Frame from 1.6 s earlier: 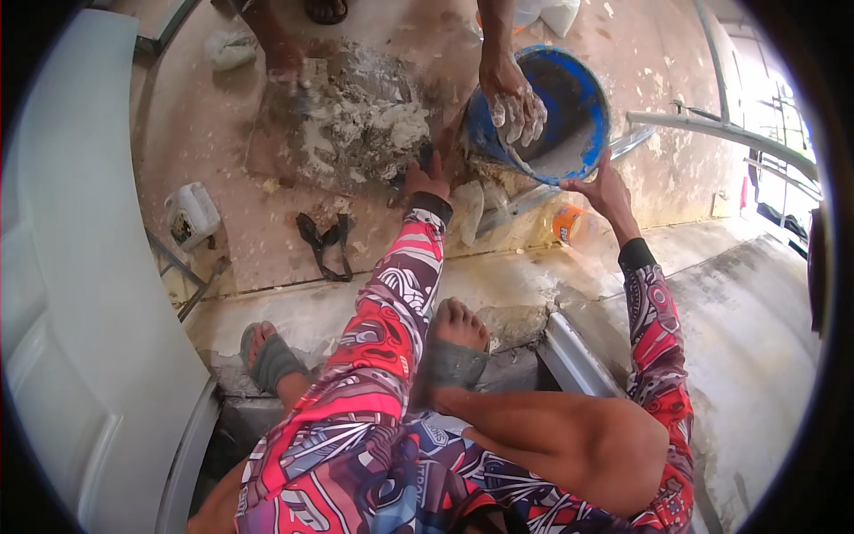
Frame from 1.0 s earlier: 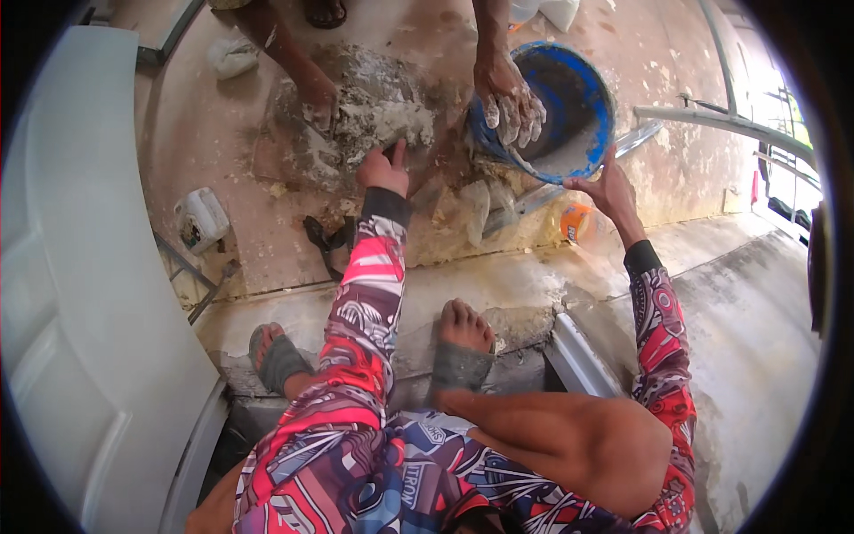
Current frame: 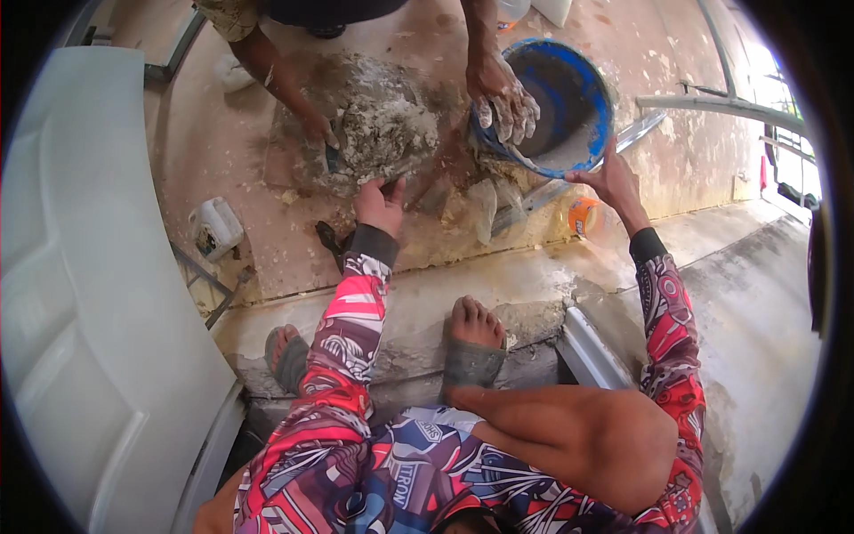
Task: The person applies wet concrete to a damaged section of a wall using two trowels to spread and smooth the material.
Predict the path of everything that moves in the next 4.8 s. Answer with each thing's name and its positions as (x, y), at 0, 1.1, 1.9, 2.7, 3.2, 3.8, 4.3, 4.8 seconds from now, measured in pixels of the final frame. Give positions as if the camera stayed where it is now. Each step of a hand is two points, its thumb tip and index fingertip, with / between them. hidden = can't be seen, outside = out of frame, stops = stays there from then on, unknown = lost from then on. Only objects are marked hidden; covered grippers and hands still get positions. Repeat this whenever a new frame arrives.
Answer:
blue-handled metal scraper: (382, 171) hidden hidden (363, 126) (338, 164) (359, 173) (370, 130) (386, 155)
left hand: (371, 174)/(380, 174) (410, 107)/(408, 106) (399, 126)/(398, 128) (363, 153)/(366, 148) (338, 175)/(336, 181) (354, 177)/(355, 177) (386, 153)/(381, 156) (392, 173)/(389, 174)

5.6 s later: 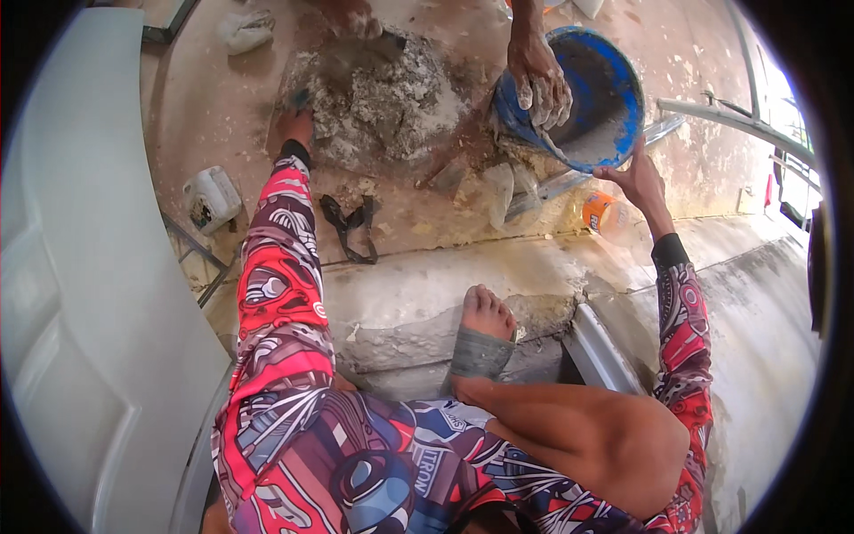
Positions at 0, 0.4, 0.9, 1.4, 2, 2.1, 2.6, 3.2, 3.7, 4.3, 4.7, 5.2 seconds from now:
blue-handled metal scraper: (304, 100) (366, 102) (327, 139) (298, 169) (361, 116) (361, 116) (368, 140) (380, 153) (382, 89) (377, 105) (389, 178) (409, 115)
left hand: (299, 108)/(296, 104) (382, 127)/(378, 126) (389, 130)/(385, 131) (303, 161)/(306, 161) (375, 137)/(372, 132) (378, 135)/(376, 131) (364, 146)/(362, 152) (380, 150)/(381, 151) (394, 110)/(387, 114) (391, 122)/(387, 123) (392, 182)/(391, 181) (406, 118)/(416, 121)

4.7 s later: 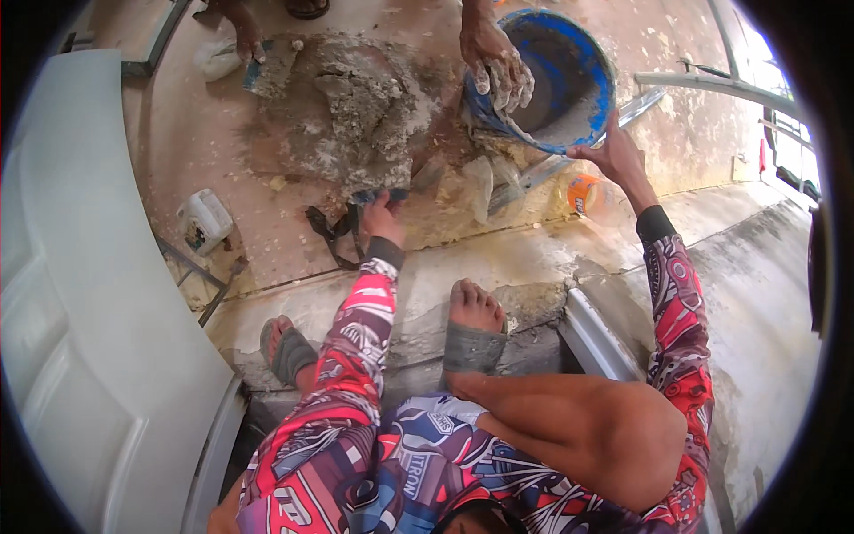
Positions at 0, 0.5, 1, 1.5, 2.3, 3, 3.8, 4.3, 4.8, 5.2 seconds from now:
blue-handled metal scraper: (379, 183) (392, 121) (351, 95) (360, 155) hidden hidden (363, 94) (325, 151) (346, 124) (377, 114)
left hand: (382, 187)/(381, 186) (390, 124)/(400, 126) (371, 106)/(362, 109) (356, 158)/(357, 172) (416, 102)/(414, 102) (403, 82)/(403, 83) (366, 136)/(361, 133) (331, 169)/(332, 167) (353, 126)/(353, 130) (379, 137)/(374, 136)

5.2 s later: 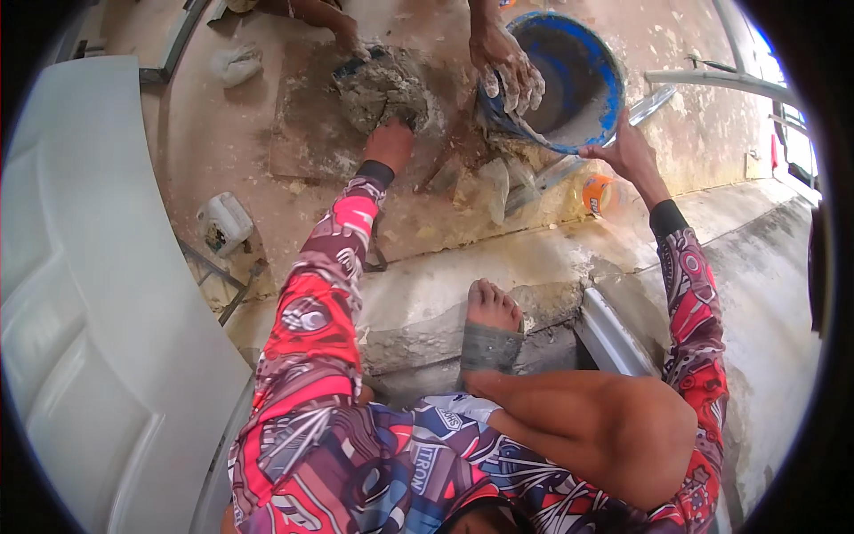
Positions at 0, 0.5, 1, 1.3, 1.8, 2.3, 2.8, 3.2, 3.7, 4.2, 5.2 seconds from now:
blue-handled metal scraper: (398, 117) (399, 128) (351, 140) (395, 101) (381, 128) (368, 151) (374, 85) (376, 132) (368, 145) (378, 137) (373, 119)
red-handled metal scraper: (442, 174) (442, 174) (442, 174) (442, 174) (442, 174) (442, 174) (442, 174) (442, 174) (442, 174) (452, 139) (411, 119)
left hand: (400, 140)/(396, 139) (406, 160)/(402, 159) (336, 141)/(338, 146) (400, 118)/(392, 118) (379, 153)/(372, 149) (371, 157)/(369, 153) (389, 112)/(384, 113) (364, 140)/(360, 142) (361, 154)/(362, 154) (367, 146)/(367, 145) (377, 129)/(379, 129)
right hand: (581, 151)/(628, 110) (587, 154)/(633, 112) (581, 152)/(626, 109) (587, 154)/(632, 110) (589, 152)/(633, 110) (584, 153)/(629, 110) (586, 151)/(631, 108) (562, 199)/(565, 199) (462, 156)/(463, 151) (459, 152)/(457, 149) (414, 122)/(411, 120)

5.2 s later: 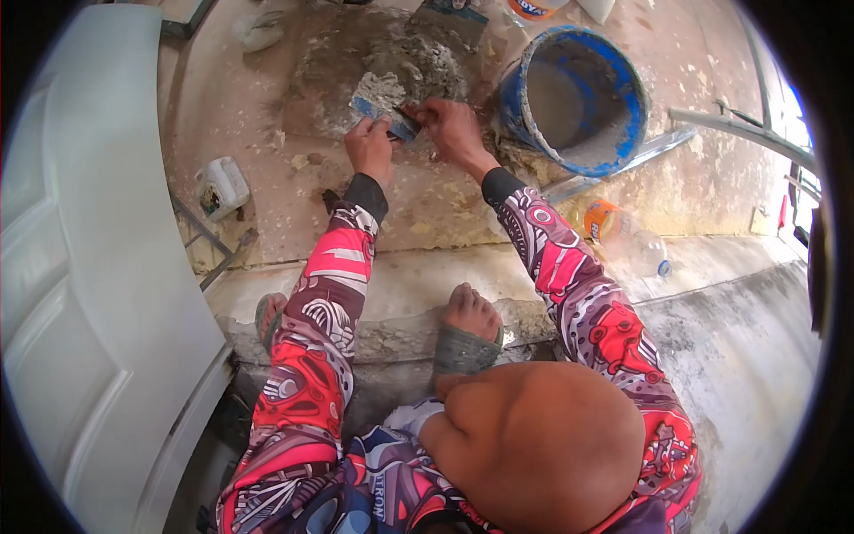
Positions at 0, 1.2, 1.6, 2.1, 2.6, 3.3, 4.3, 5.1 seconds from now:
red-handled metal scraper: (415, 112) (411, 84) (377, 98) (393, 84) (426, 81) (367, 98) (413, 94) (424, 80)
left hand: (387, 117)/(389, 118) (374, 115)/(376, 123) (384, 114)/(389, 111) (386, 114)/(379, 122) (364, 124)/(355, 134) (380, 115)/(386, 115) (384, 116)/(388, 120) (384, 125)/(381, 134)
right hand: (425, 117)/(423, 113) (416, 92)/(418, 85) (398, 104)/(396, 97) (414, 90)/(406, 84) (427, 83)/(424, 88) (389, 97)/(387, 88) (422, 94)/(422, 89) (427, 83)/(422, 76)

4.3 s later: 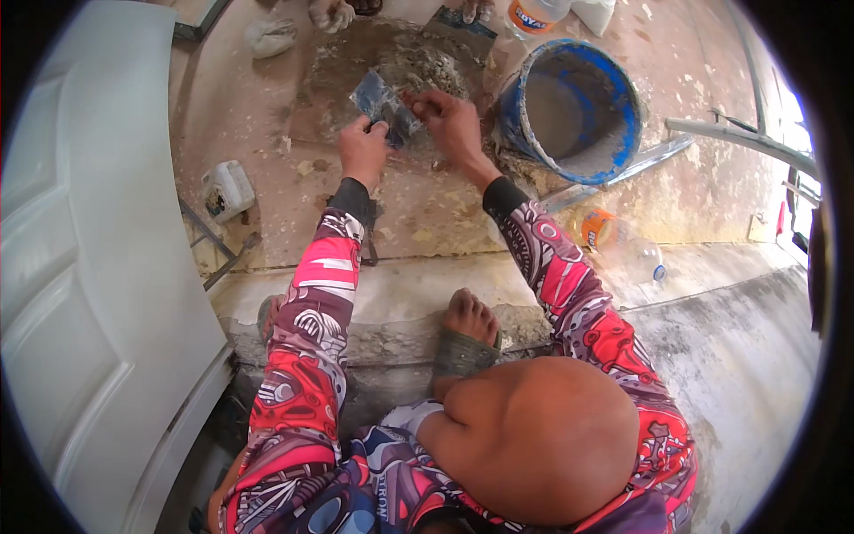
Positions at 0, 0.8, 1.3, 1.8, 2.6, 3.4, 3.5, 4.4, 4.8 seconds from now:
blue-handled metal scraper: (384, 108) (395, 106) (367, 110) (388, 132) (391, 101) (378, 105) (376, 105) (373, 125) (374, 107)
red-handled metal scraper: (414, 104) (424, 90) (425, 115) (425, 112) (415, 125) (400, 106) (397, 106) (412, 88) (383, 109)
left hand: (385, 125)/(389, 129) (385, 134)/(382, 143) (346, 128)/(350, 124) (360, 158)/(372, 139) (366, 121)/(374, 112) (368, 123)/(367, 122) (367, 123)/(366, 122) (357, 146)/(362, 136) (359, 133)/(364, 123)
right hand: (422, 104)/(422, 100) (426, 94)/(422, 87) (450, 128)/(439, 118) (452, 127)/(442, 116) (448, 144)/(433, 127) (416, 105)/(416, 100) (416, 104)/(416, 99) (419, 80)/(418, 85) (402, 111)/(397, 105)

